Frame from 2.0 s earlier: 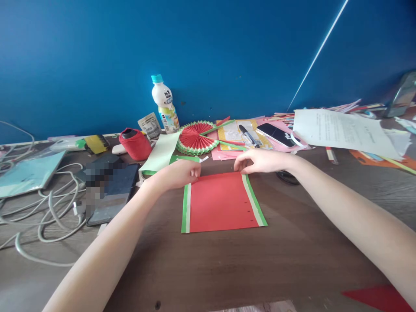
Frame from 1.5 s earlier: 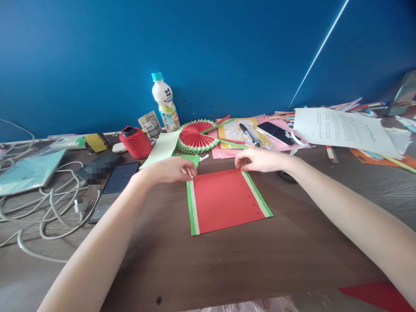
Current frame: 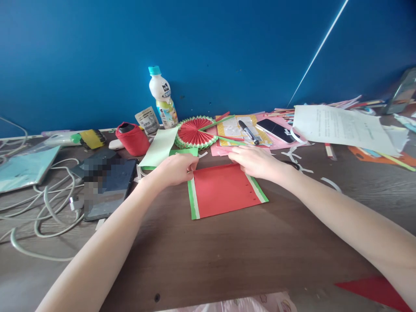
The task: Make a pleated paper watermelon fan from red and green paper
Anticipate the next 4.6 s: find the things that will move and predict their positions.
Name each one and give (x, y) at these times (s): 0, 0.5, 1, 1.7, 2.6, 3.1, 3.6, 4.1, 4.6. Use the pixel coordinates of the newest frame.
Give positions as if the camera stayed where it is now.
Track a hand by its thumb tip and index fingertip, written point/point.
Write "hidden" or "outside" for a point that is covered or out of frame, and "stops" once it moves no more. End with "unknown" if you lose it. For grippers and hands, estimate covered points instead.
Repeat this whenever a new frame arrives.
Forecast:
red paper sheet with green edges: (225, 190) (217, 185) stops
left hand: (187, 174)/(190, 173) (184, 169)/(186, 169) (183, 168)/(186, 170) (183, 165)/(184, 172) (179, 165)/(184, 170) (192, 172)/(196, 166) (197, 172)/(197, 168) (208, 177)/(209, 164) (211, 180)/(212, 163)
right hand: (246, 160)/(232, 164) (242, 159)/(230, 163) (243, 161)/(234, 168) (236, 160)/(233, 166) (238, 161)/(232, 168) (235, 167)/(225, 165) (229, 167)/(223, 170) (225, 170)/(214, 166) (223, 173)/(213, 167)

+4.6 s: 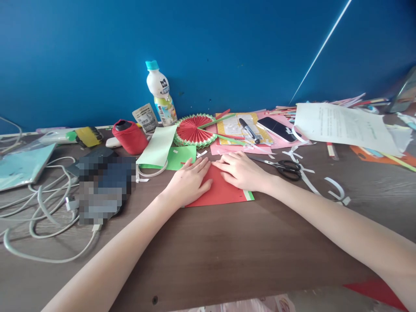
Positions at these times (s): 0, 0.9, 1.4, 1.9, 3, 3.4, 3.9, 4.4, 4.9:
red paper sheet with green edges: (216, 185) (216, 188) (217, 191) (215, 163) (210, 163) stops
left hand: (211, 181)/(211, 163) (199, 168)/(204, 168) (198, 170)/(208, 166) (199, 161)/(206, 158) (209, 177)/(207, 181) (206, 174)/(202, 178) (206, 175)/(201, 178) (204, 176)/(197, 178) (204, 177)/(196, 178)
right hand: (222, 173)/(213, 166) (230, 162)/(225, 164) (228, 167)/(227, 167) (242, 150)/(239, 157) (224, 174)/(224, 175) (224, 173)/(229, 174) (222, 174)/(223, 175) (222, 176)/(227, 174) (222, 177)/(227, 174)

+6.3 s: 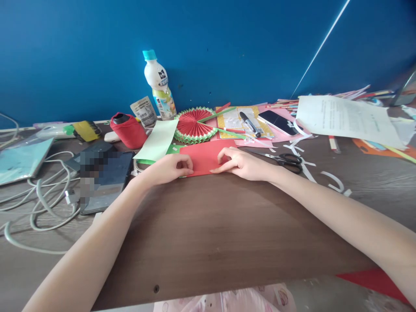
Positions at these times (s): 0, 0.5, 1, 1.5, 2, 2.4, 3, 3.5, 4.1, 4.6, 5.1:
left hand: (192, 172)/(189, 173) (193, 174)/(187, 174) (189, 175)/(185, 174) (186, 176)/(185, 174) (205, 172)/(208, 175) (205, 173)/(222, 169) (204, 172)/(223, 170) (203, 173)/(223, 170) (202, 173)/(222, 170) (195, 175)/(199, 172) (197, 178)/(195, 173)
right hand: (225, 167)/(211, 174) (224, 168)/(211, 174) (223, 169)/(212, 174) (224, 169)/(212, 174) (223, 169)/(216, 169) (233, 165)/(235, 165) (233, 164)/(236, 165) (232, 165)/(242, 163) (236, 167)/(249, 161) (237, 167)/(250, 161) (241, 167)/(237, 165)

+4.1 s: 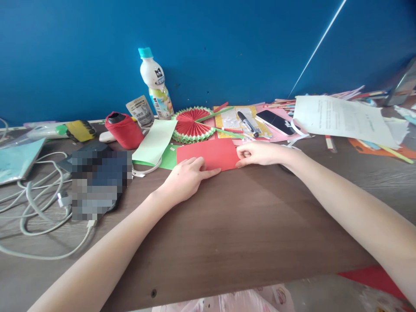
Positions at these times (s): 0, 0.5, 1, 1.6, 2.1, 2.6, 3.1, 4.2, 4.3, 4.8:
red paper sheet with green edges: (209, 155) (209, 157) (210, 157) (218, 151) (220, 155) (215, 175) (218, 181) (218, 175) stops
left hand: (201, 174)/(220, 171) (194, 176)/(197, 172) (196, 179)/(193, 174) (199, 155)/(198, 159) (196, 151)/(200, 151) (191, 156)/(192, 159) (185, 167)/(193, 164) (207, 157)/(212, 160) (208, 157)/(213, 159) (210, 158)/(213, 161)
right hand: (234, 167)/(247, 161) (235, 167)/(249, 161) (239, 167)/(235, 165) (240, 138)/(237, 141) (240, 131)/(237, 132) (235, 152)/(230, 152) (237, 156)/(233, 160) (226, 154)/(219, 158) (227, 154)/(220, 159) (222, 156)/(220, 160)

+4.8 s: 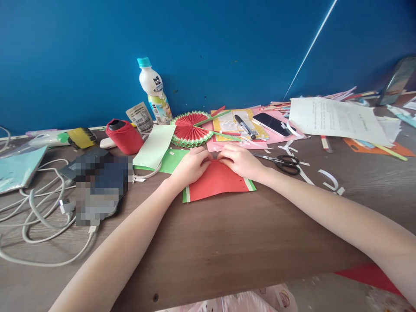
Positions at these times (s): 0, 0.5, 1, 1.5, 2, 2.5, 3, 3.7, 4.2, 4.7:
left hand: (209, 162)/(212, 164) (204, 164)/(211, 166) (204, 164)/(211, 168) (206, 164)/(213, 168) (202, 165)/(214, 167) (197, 163)/(209, 165) (197, 164)/(208, 166) (196, 164)/(208, 166) (183, 164)/(188, 167) (180, 163)/(186, 167)
right hand: (220, 159)/(218, 163) (223, 160)/(219, 166) (225, 159)/(219, 166) (227, 160)/(220, 168) (230, 160)/(220, 167) (233, 156)/(223, 164) (234, 157)/(221, 159) (242, 160)/(229, 164) (240, 159)/(229, 165) (233, 162)/(220, 163)

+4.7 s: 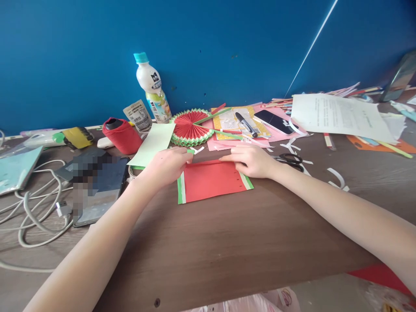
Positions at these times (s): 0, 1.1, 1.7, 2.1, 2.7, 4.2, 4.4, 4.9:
red paper sheet with green edges: (213, 179) (224, 180) (224, 180) (224, 180) (224, 180) (217, 175) (217, 169) (212, 155)
left hand: (180, 163)/(186, 167) (185, 166)/(194, 167) (187, 165)/(192, 171) (188, 166)/(192, 172) (183, 167)/(191, 174) (196, 161)/(199, 158) (199, 156)/(204, 155) (200, 169)/(198, 169)
right hand: (235, 161)/(221, 163) (228, 161)/(209, 164) (228, 161)/(209, 165) (227, 162)/(210, 164) (228, 162)/(210, 164) (227, 155)/(224, 159) (231, 150)/(224, 151) (227, 162)/(222, 163)

